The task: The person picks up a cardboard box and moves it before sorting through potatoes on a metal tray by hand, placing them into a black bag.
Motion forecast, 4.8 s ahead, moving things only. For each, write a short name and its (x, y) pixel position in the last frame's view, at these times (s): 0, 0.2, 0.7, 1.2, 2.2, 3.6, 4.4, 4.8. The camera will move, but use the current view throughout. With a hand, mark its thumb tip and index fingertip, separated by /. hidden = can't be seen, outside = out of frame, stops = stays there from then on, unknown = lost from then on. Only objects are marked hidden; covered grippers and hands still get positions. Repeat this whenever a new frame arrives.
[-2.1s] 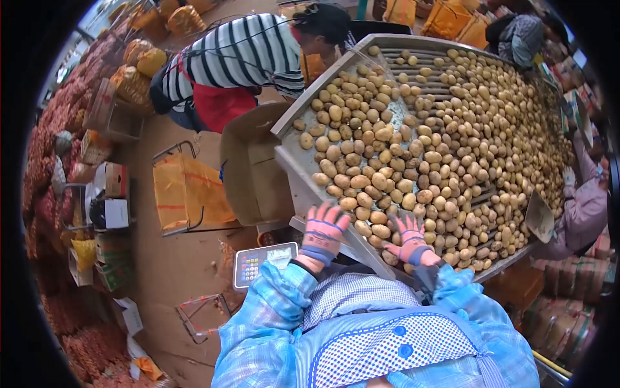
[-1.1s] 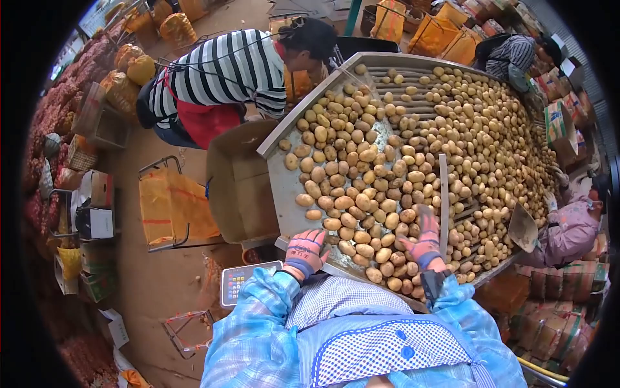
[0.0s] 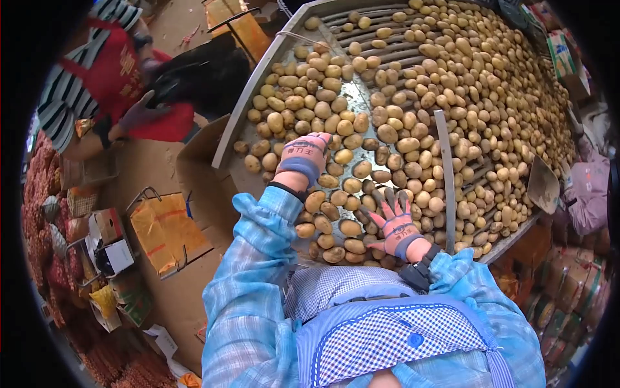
handful of small potatoes: hidden hidden hidden hidden (421, 278) (418, 297) (267, 337) outside
left hand: (322, 154)/(326, 138) (328, 160)/(332, 148) (347, 187)/(339, 168) (354, 191)/(345, 158) (340, 222)/(352, 205) (369, 285)/(381, 262) (241, 328)/(261, 321) outside
right hand: (369, 242)/(367, 208) (365, 232)/(364, 200) (402, 225)/(392, 203) (418, 243)/(403, 233) (426, 273)/(415, 261) (438, 288)/(423, 278) (330, 271)/(322, 265) (272, 294)/(269, 288)

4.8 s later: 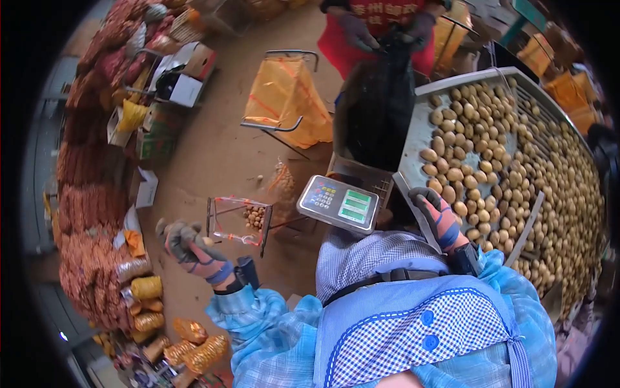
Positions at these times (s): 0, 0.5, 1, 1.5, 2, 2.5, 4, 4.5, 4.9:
handful of small potatoes: hidden hidden hidden hidden hidden hidden (504, 241) (504, 256) (494, 261)
left hand: (190, 227)/(188, 220) (249, 160)/(248, 152) (461, 209)/(467, 180) (498, 162)/(500, 143) (500, 175)/(498, 159) (505, 163)/(509, 148) (492, 175)/(500, 161) (468, 189)/(488, 179) (462, 178)/(469, 165)
right hand: (420, 200)/(412, 195) (440, 218)/(435, 212) (464, 262)/(466, 253) (480, 270)/(483, 262) (480, 246)/(482, 239) (481, 246)/(482, 238) (511, 238)/(501, 229) (514, 250)/(502, 251) (505, 260)/(499, 253)

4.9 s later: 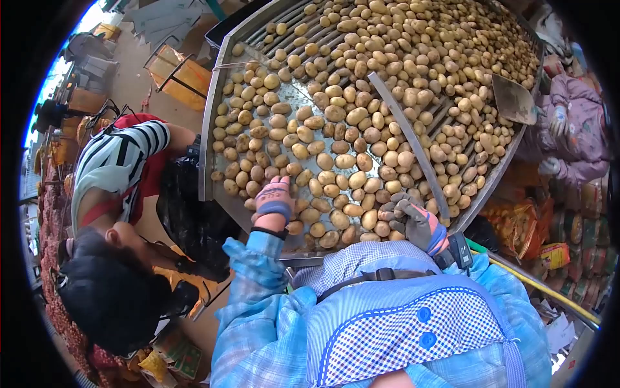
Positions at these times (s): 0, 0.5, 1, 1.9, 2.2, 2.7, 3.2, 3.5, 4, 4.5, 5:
handful of small potatoes: (397, 216) (412, 226) (424, 237) (432, 250) (441, 257) (435, 250) (340, 280) (274, 318) hidden hidden hidden
left hand: (294, 198)/(287, 177) (362, 208)/(350, 183) (344, 200)/(350, 183) (394, 226)/(394, 202) (393, 219)/(392, 200) (393, 229)/(387, 202) (310, 255)/(347, 261) (249, 312)/(264, 300) (237, 374)/(237, 375) (298, 263)/(273, 249) (304, 262)/(283, 245)
right hand: (405, 201)/(394, 199) (427, 211)/(410, 209) (429, 231)/(416, 222) (446, 235)/(432, 229) (457, 237)/(439, 231) (448, 242)/(439, 227) (403, 221)/(381, 219) (326, 245)/(314, 248) (289, 221)/(260, 188) (254, 223)/(238, 192) (292, 211)/(266, 175)

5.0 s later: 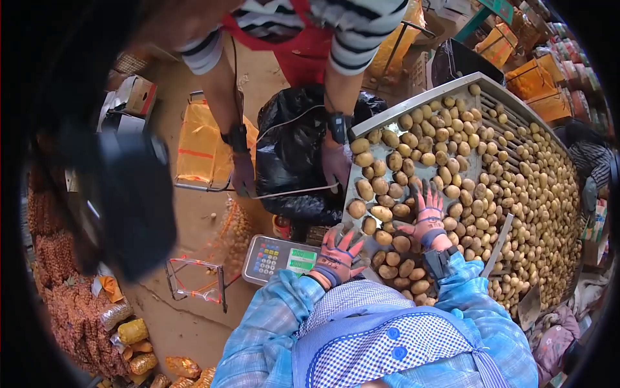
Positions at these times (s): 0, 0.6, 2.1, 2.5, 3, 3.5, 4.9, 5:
left hand: (361, 269)/(361, 240) (362, 267)/(360, 241) (332, 284)/(339, 274) (167, 310)/(155, 309) (356, 254)/(343, 228) (360, 253)/(353, 231) (355, 247)/(348, 226) (332, 214)/(322, 203)
right hand: (398, 228)/(416, 187) (375, 183)/(372, 168) (358, 295)/(351, 271) (403, 245)/(406, 220) (422, 236)/(439, 194) (385, 216)/(395, 176) (384, 219)/(393, 178) (404, 226)/(418, 188)

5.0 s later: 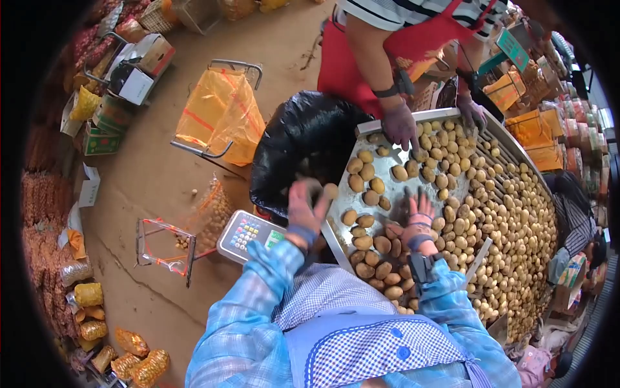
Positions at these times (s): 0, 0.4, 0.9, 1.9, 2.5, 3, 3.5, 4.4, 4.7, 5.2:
brownish oval potato: hidden hidden hidden (329, 135) (247, 211) hidden hidden hidden hidden hidden
left hand: (325, 198)/(318, 185) (280, 175)/(275, 170) (301, 164)/(298, 167) (326, 127)/(335, 133) (261, 221)/(230, 193) (300, 248)/(286, 216) (349, 256)/(345, 225) (357, 257)/(364, 236) stops
right hand: (388, 227)/(408, 194) (401, 228)/(418, 203) (399, 172)/(408, 155) (399, 174)/(409, 158) (396, 175)/(409, 156) (402, 281)/(418, 242) (365, 214)/(378, 177) (395, 160)/(414, 136) (372, 186)/(385, 154) (373, 226)/(390, 185)

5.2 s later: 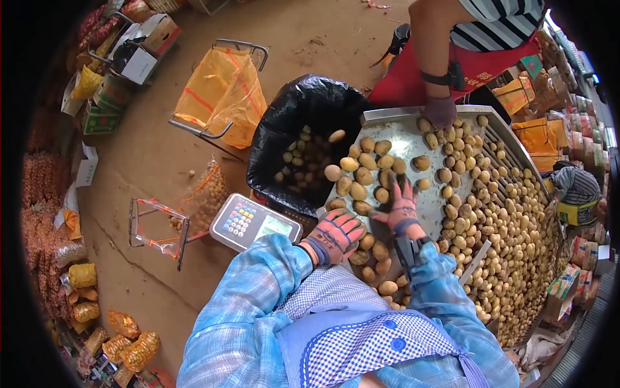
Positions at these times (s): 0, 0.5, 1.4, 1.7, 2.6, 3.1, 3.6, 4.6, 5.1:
left hand: (354, 248)/(363, 228) (353, 249)/(362, 229) (348, 249)/(358, 236) (349, 249)/(358, 236) (349, 249)/(357, 235) (350, 248)/(356, 236) (350, 249)/(355, 235) (324, 161)/(323, 158) (332, 130)/(344, 134)
right hand: (372, 218)/(393, 177) (392, 259)/(408, 212) (400, 186)/(426, 157) (377, 194)/(396, 157) (376, 150)/(384, 128) (368, 156)/(376, 128) (381, 193)/(398, 161) (412, 197)/(422, 182) (411, 197)/(421, 182)

